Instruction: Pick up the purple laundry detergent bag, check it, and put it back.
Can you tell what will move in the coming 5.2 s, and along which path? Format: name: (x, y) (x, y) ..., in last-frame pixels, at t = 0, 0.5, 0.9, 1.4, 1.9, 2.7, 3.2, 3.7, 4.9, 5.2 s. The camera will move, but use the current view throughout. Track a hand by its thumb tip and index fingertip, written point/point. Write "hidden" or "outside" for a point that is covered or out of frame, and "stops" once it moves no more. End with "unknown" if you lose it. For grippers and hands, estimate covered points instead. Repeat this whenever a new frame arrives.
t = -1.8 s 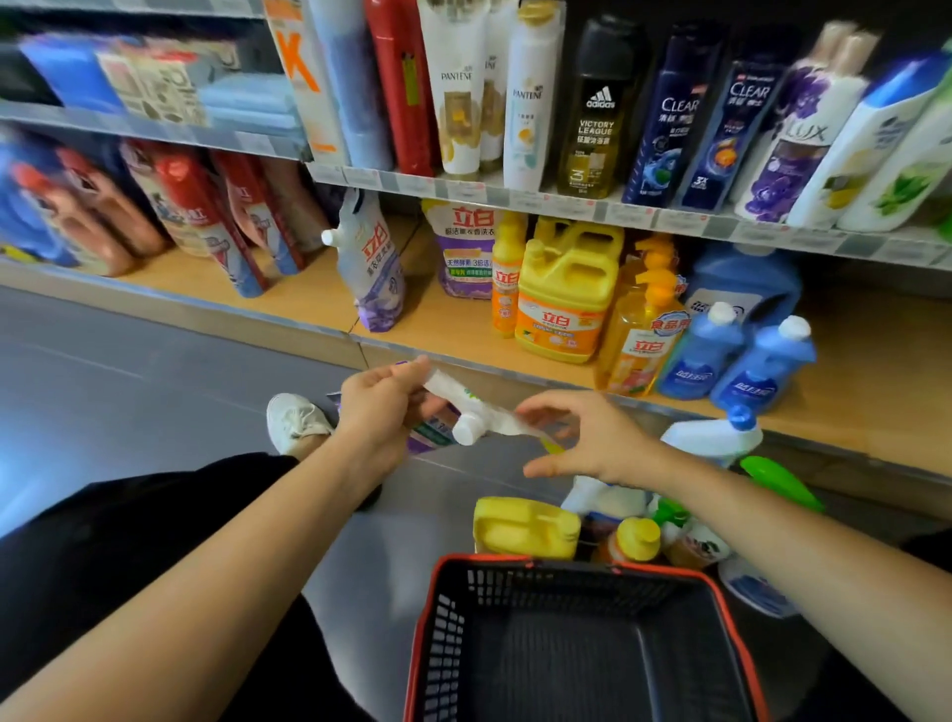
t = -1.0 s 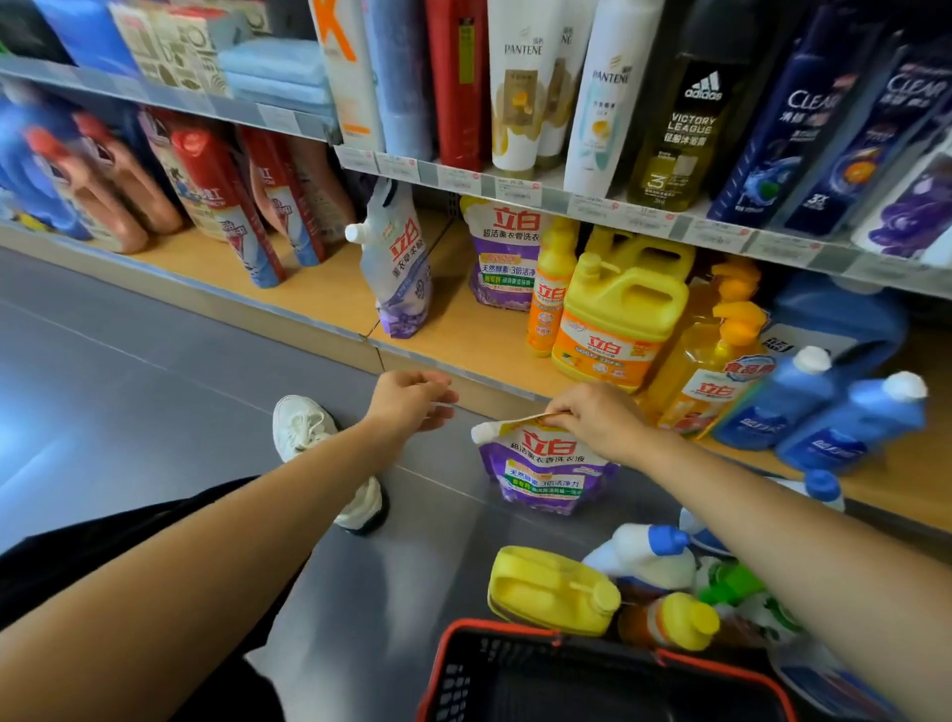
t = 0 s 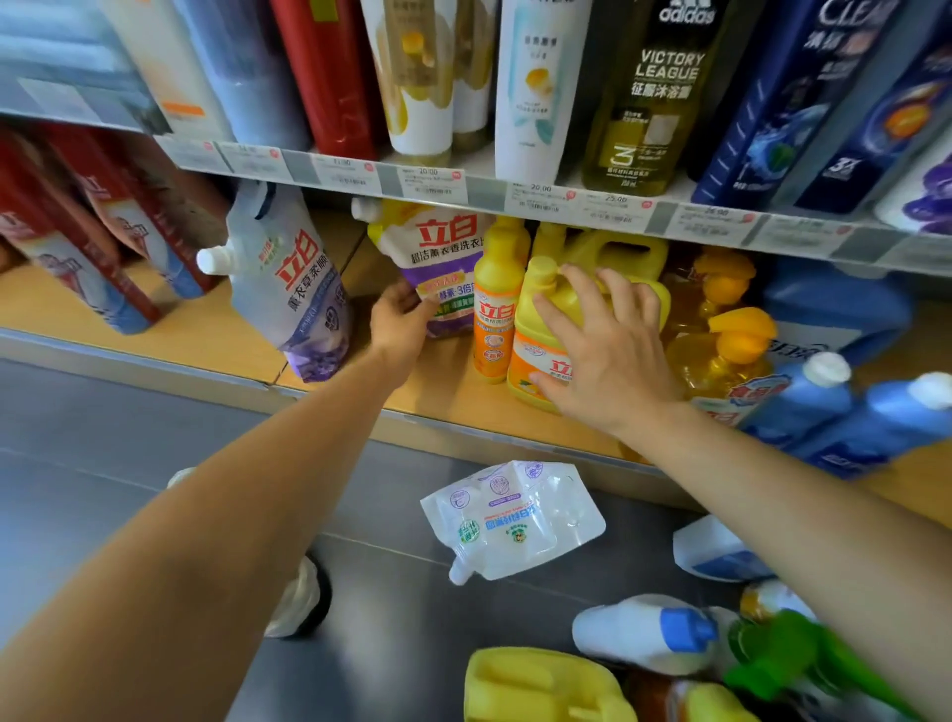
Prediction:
purple detergent pouch with yellow top: (437, 265) (438, 273) (418, 308) (347, 470) hidden hidden hidden hidden hidden hidden
left hand: (434, 301)/(423, 292) (412, 241)/(395, 231) (378, 246)/(367, 265) (305, 266)/(285, 304) (710, 626)/(666, 565) outside/(887, 613) outside (940, 609)/(908, 581) outside outside
right hand: (538, 376)/(546, 297) (541, 376)/(545, 301) (537, 386)/(540, 300) (540, 339)/(563, 270) (805, 595)/(747, 454) outside outside outside outside (927, 608)/(898, 625)

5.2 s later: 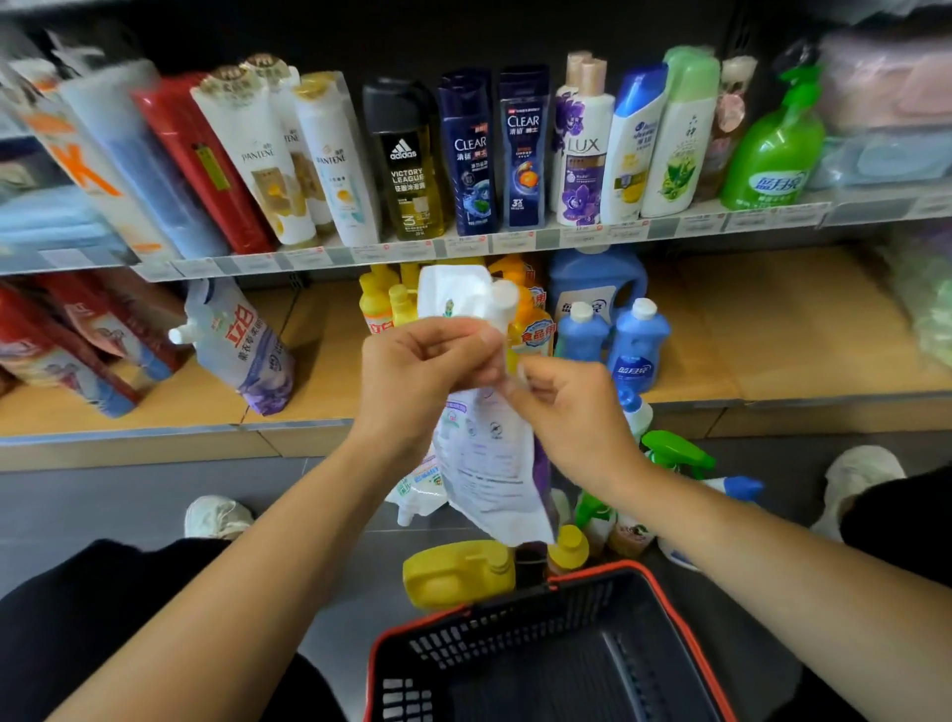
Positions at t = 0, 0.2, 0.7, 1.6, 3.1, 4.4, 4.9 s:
purple detergent pouch with yellow top: (488, 414) (490, 405) (523, 334) (502, 381) (660, 368) (390, 392) (326, 498)
left hand: (491, 339)/(487, 332) (402, 355)/(408, 350) (515, 443)/(533, 463) (449, 338)/(430, 354) (609, 356)/(632, 277) (380, 461)/(386, 467) (285, 447)/(284, 483)
right hand: (500, 378)/(514, 397) (522, 354)/(511, 355) (571, 305)/(561, 291) (571, 411)/(573, 414) (662, 276)/(654, 263) (427, 267)/(415, 260) (329, 397)/(330, 390)

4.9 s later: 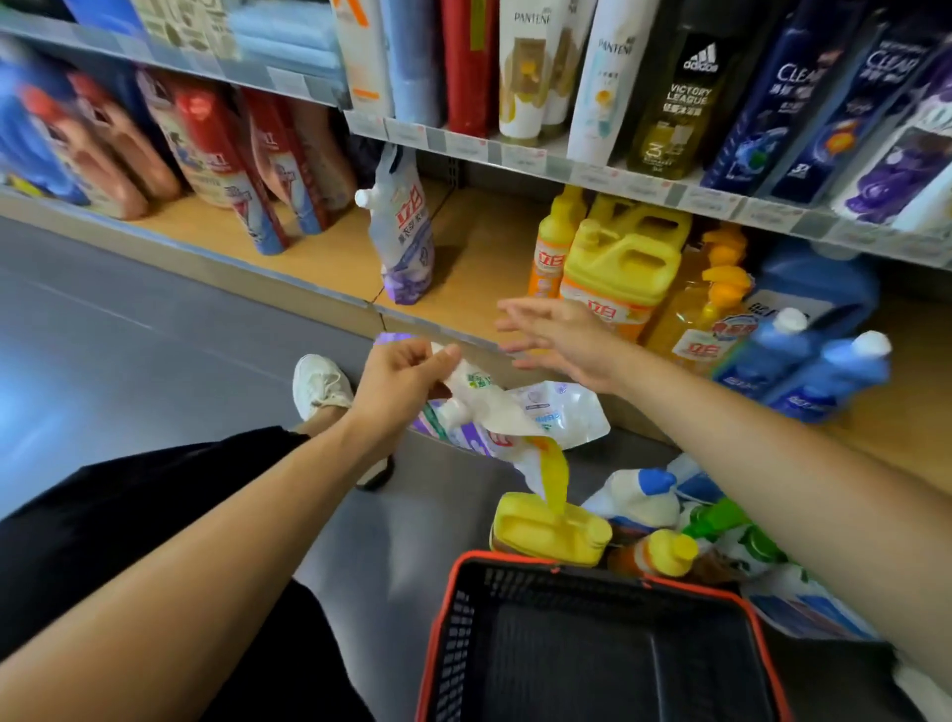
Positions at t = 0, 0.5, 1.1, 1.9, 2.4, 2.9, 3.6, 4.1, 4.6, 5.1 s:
purple detergent pouch with yellow top: (562, 412) (562, 412) (562, 412) (538, 414) (540, 417) (532, 402) (477, 252) (485, 247) (478, 250) (478, 261)
purple detergent pouch with yellow top: (483, 417) (470, 378) (483, 272) (494, 251) (499, 187) stops
pale lavender fabric softener pouch: (400, 226) (400, 226) (400, 226) (400, 226) (400, 226) (400, 226) (400, 226) (400, 226) (402, 229) (347, 285)
left hand: (455, 351)/(444, 386) (404, 335)/(416, 341) (493, 336)/(461, 277) (502, 309)/(493, 257) (489, 410)/(482, 412) (481, 363)/(482, 370) (498, 316)/(459, 274) (505, 303)/(453, 264) (378, 216)/(385, 235) (326, 205)/(333, 229)
right hand: (507, 317)/(500, 308) (515, 373)/(512, 374) (504, 218)/(515, 233) (580, 429)/(557, 372) (612, 415)/(576, 401) (575, 378)/(587, 393) (512, 164)/(533, 203) (529, 201)/(540, 235) (525, 206)/(539, 238) (509, 227)/(518, 217)

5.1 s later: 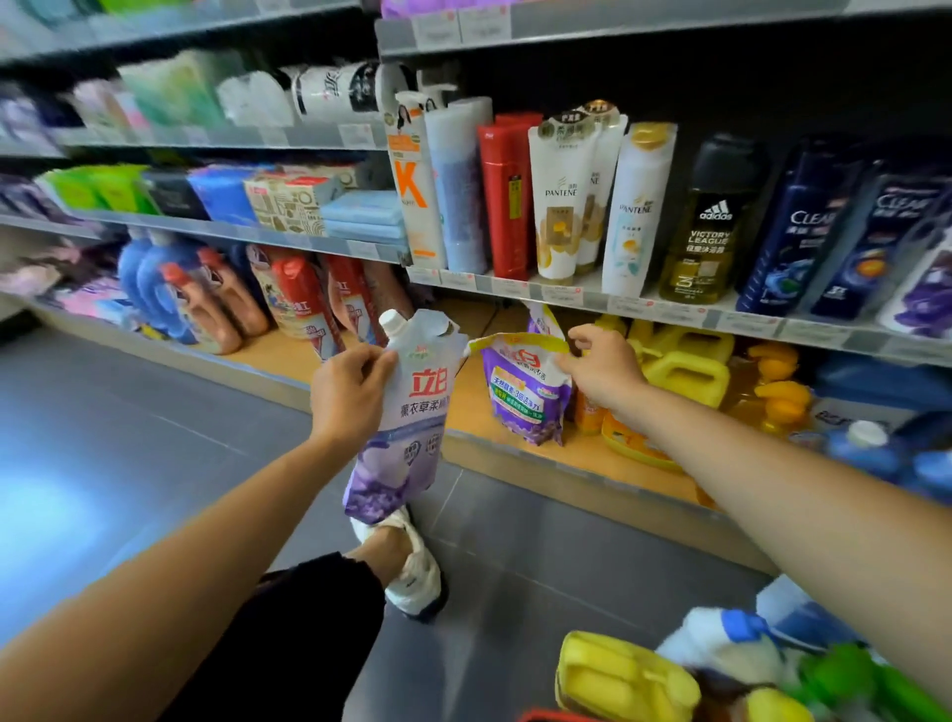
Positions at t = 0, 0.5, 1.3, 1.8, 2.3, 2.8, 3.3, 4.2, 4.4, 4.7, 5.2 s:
pale lavender fabric softener pouch: (406, 417) (639, 649) outside outside outside outside outside outside outside outside outside
black shopping basket with red rim: (558, 716) (558, 716) (558, 716) (558, 716) (558, 716) (558, 716) (558, 716) (558, 716) (558, 716) outside outside
left hand: (390, 351)/(395, 370) (605, 555)/(608, 580) outside outside outside outside outside outside outside outside (644, 680)/(607, 668)
right hand: (552, 357)/(561, 345) (672, 587)/(656, 532) outside outside outside outside outside outside outside outside outside

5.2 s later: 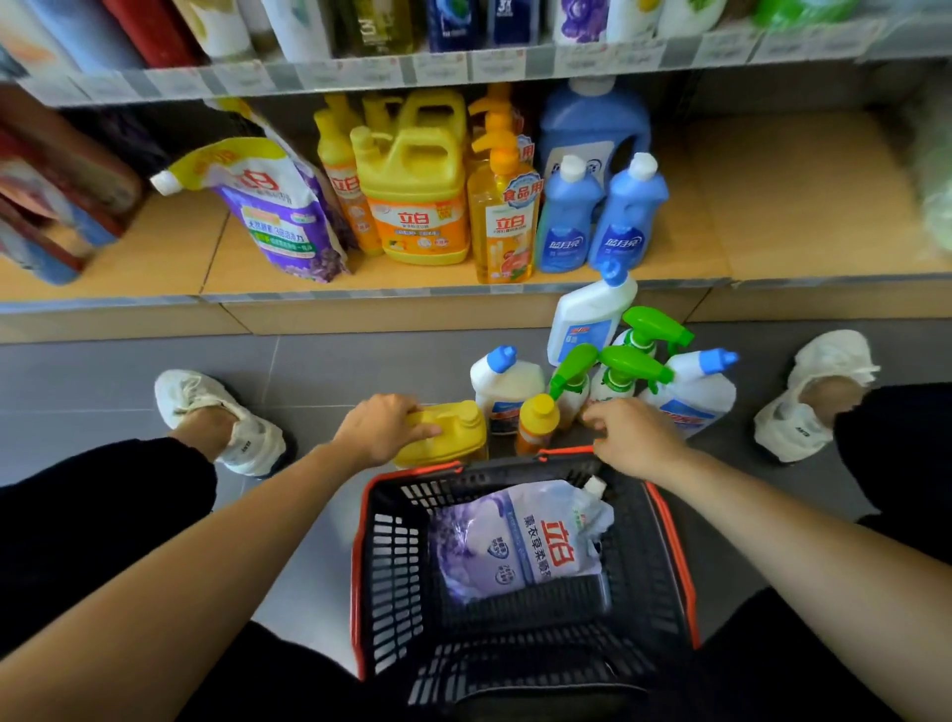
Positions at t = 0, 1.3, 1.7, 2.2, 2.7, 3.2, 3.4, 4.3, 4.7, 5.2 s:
yellow dish soap jug: (442, 432) (243, 334) (299, 288) (390, 241) (409, 223) (406, 213) stops
orange dish soap bottle with yellow cap: (535, 424) (331, 211) (334, 198) stops
white cleaner bottle with blue cap: (506, 386) (506, 386) (506, 386) (506, 386) (506, 386) (506, 386) (506, 386) (506, 370) (557, 274) (742, 218)
white cleaner bottle with blue cap: (589, 314) (589, 314) (589, 314) (589, 314) (589, 314) (589, 314) (589, 314) (615, 296) (741, 234) (793, 180)
left hand: (440, 428)/(411, 433) (247, 308)/(246, 323) (283, 250)/(298, 255) (361, 212)/(376, 198) (401, 252)/(403, 259) (403, 233)/(400, 243) (411, 259)/(412, 267) (489, 354)/(503, 340) (565, 224)/(560, 207) (761, 137)/(725, 149)
right hand: (596, 444)/(583, 430) (313, 165)/(333, 153) (341, 348)/(353, 289) (388, 265)/(419, 237) (411, 251)/(445, 218) (433, 248)/(441, 219) (460, 273)/(454, 243) (651, 266)/(640, 260) (784, 155)/(814, 163) (833, 96)/(856, 109)

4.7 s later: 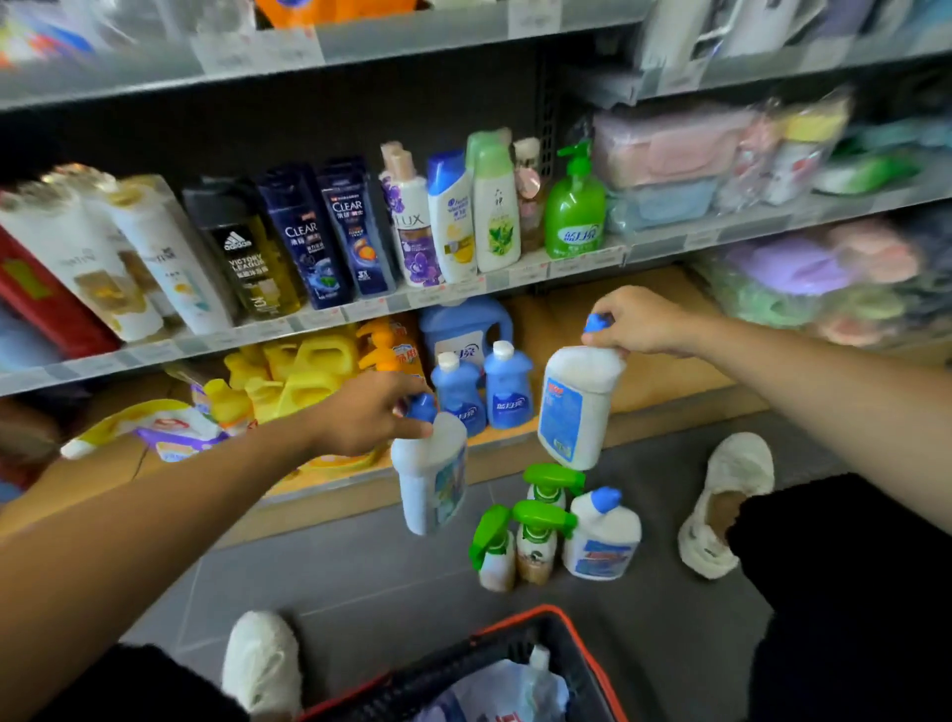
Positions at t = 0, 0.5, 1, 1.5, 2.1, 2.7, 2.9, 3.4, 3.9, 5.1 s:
white cleaner bottle with blue cap: (430, 469) (568, 400) (574, 354) (586, 351) (574, 340) (563, 318) stops
white cleaner bottle with blue cap: (577, 399) (610, 342) (625, 321) (629, 323) (631, 319) (630, 323) (626, 319) (616, 314) (618, 300) (618, 300)
white cleaner bottle with blue cap: (601, 536) (601, 536) (601, 536) (601, 536) (601, 536) (601, 536) (601, 536) (601, 536) (600, 536) (617, 338)
spray bottle with green trigger: (550, 485) (550, 485) (550, 485) (550, 485) (550, 485) (550, 485) (550, 485) (550, 485) (553, 486) (546, 334)
left hand: (428, 427)/(424, 412) (561, 334)/(542, 343) (577, 302)/(562, 309) (601, 293)/(582, 310) (592, 345)/(565, 308) (568, 331)/(546, 282) (569, 316)/(552, 276) (579, 436)/(594, 417) (558, 477)/(561, 453) (537, 346)/(543, 293)
right hand: (585, 341)/(608, 341) (613, 289)/(634, 292) (623, 273)/(633, 285) (620, 306)/(626, 292) (612, 303)/(623, 285) (626, 354)/(635, 310) (619, 348)/(631, 305) (606, 353)/(630, 331) (600, 520)/(596, 504) (611, 304)/(628, 287)

